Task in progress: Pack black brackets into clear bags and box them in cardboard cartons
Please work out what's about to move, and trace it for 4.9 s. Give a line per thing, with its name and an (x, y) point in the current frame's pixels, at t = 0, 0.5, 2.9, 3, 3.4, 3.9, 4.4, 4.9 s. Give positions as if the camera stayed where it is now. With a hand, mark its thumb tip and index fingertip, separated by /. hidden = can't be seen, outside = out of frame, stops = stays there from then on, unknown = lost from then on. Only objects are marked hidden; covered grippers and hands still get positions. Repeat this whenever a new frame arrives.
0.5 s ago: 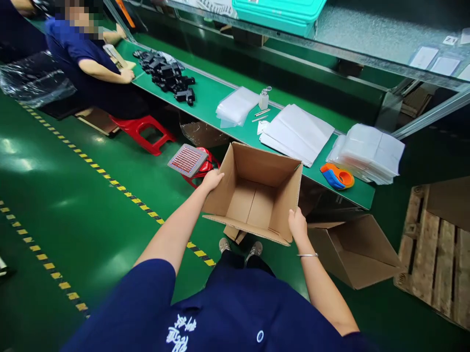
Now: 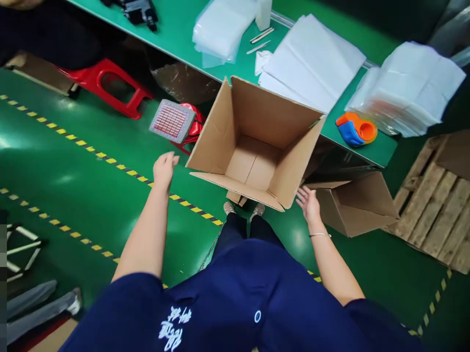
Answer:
large brown cardboard carton: (255, 147) (255, 147) (264, 158) (251, 162) (260, 158) (257, 152) (255, 150) (256, 147)
flat brown cardboard pad: hidden hidden hidden hidden (272, 133) (260, 149) (257, 152) (253, 160)
right hand: (307, 191)/(297, 187) (273, 238)/(274, 235) unknown

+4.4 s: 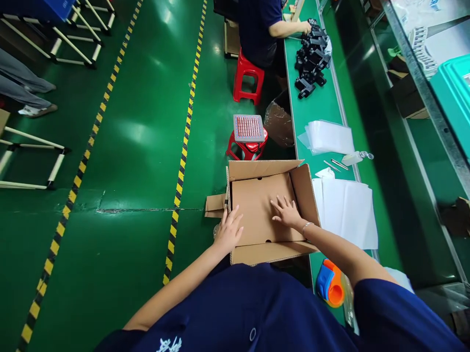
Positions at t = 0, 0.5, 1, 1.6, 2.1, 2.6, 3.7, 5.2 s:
large brown cardboard carton: (269, 211) (269, 214) (270, 213) (270, 218) (266, 216) (239, 211) (235, 198) (235, 198)
flat brown cardboard pad: (264, 209) (254, 210) (253, 208) (246, 214) (248, 207) (235, 207) stops
white liner sheet: (348, 213) (348, 213) (348, 213) (348, 213) (348, 213) (348, 213) (364, 225) (365, 221)
left hand: (238, 227)/(242, 216) (237, 226)/(241, 217) (237, 224)/(242, 216) (234, 227)/(245, 213) (230, 232)/(241, 218) (237, 228)/(248, 215) (346, 238)/(346, 239) (368, 233)/(366, 231)
right hand: (275, 217)/(273, 203) (246, 226)/(243, 208) (257, 213)/(254, 202) (257, 214)/(257, 201) (239, 213)/(236, 202) (264, 201)/(266, 202) (335, 238)/(335, 239) (394, 235)/(391, 224)

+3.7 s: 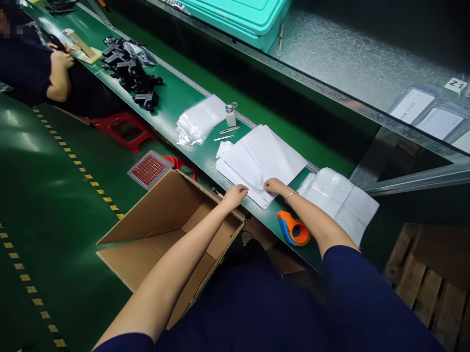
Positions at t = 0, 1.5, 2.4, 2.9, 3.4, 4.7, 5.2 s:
large brown cardboard carton: (169, 244) (169, 244) (169, 244) (169, 244) (169, 244) (204, 226) (206, 224)
white liner sheet: (266, 161) (259, 160) (263, 165) (256, 175) (192, 224) hidden hidden
left hand: (246, 193)/(249, 193) (265, 168)/(263, 168) (261, 169)/(260, 173) (258, 175)/(253, 186) (124, 276)/(139, 267) (154, 284)/(152, 271) (155, 280)/(157, 269)
right hand: (262, 190)/(265, 190) (272, 154)/(267, 147) (283, 194)/(275, 191) (282, 203)/(277, 201) (230, 201)/(229, 202) unknown

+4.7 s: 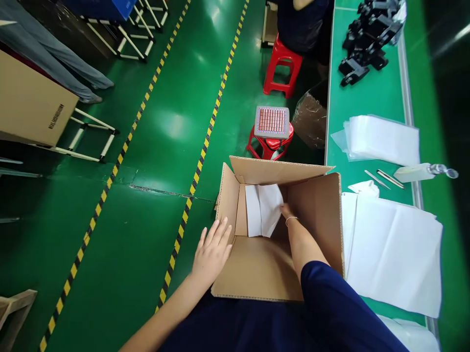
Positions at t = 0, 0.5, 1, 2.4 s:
large brown cardboard carton: (278, 230) (281, 230) (280, 231) (266, 200)
white liner sheet: hidden hidden (260, 209) (283, 262)
left hand: (226, 241)/(231, 227) (228, 239)/(233, 227) (230, 240)/(236, 229) (242, 267)/(241, 258)

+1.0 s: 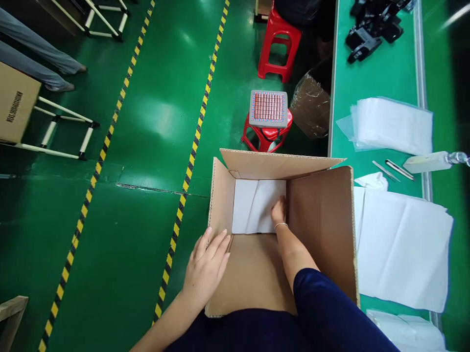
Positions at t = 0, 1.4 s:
large brown cardboard carton: (281, 233) (261, 189)
white liner sheet: (258, 206) (286, 269)
left hand: (224, 251)/(231, 237) (238, 282)/(238, 269)
right hand: (262, 210)/(263, 203) (242, 318)/(241, 312)

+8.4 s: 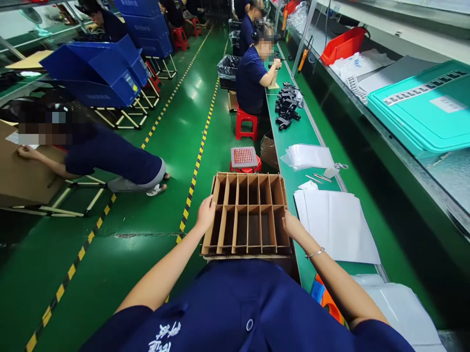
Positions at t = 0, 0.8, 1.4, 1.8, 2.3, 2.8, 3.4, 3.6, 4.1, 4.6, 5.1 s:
cardboard divider grid: (248, 215) (248, 215) (247, 213) (248, 216) (247, 216) (247, 220) (246, 218) (245, 218) (247, 225) (246, 224) (240, 214)
left hand: (217, 203)/(218, 197) (243, 217)/(243, 204) (238, 208)/(236, 196) (233, 184)/(229, 187) (235, 184)/(233, 185) (235, 189)/(232, 192) (236, 200)/(236, 190) (235, 206)/(235, 196) (239, 221)/(240, 212) (239, 222)/(239, 214) (243, 183)/(245, 184)
right hand: (281, 218)/(282, 213) (266, 208)/(273, 199) (260, 204)/(264, 196) (255, 183)/(258, 183) (249, 183)/(254, 183) (238, 188)/(242, 192) (257, 198)/(258, 191) (260, 203)/(263, 194) unknown

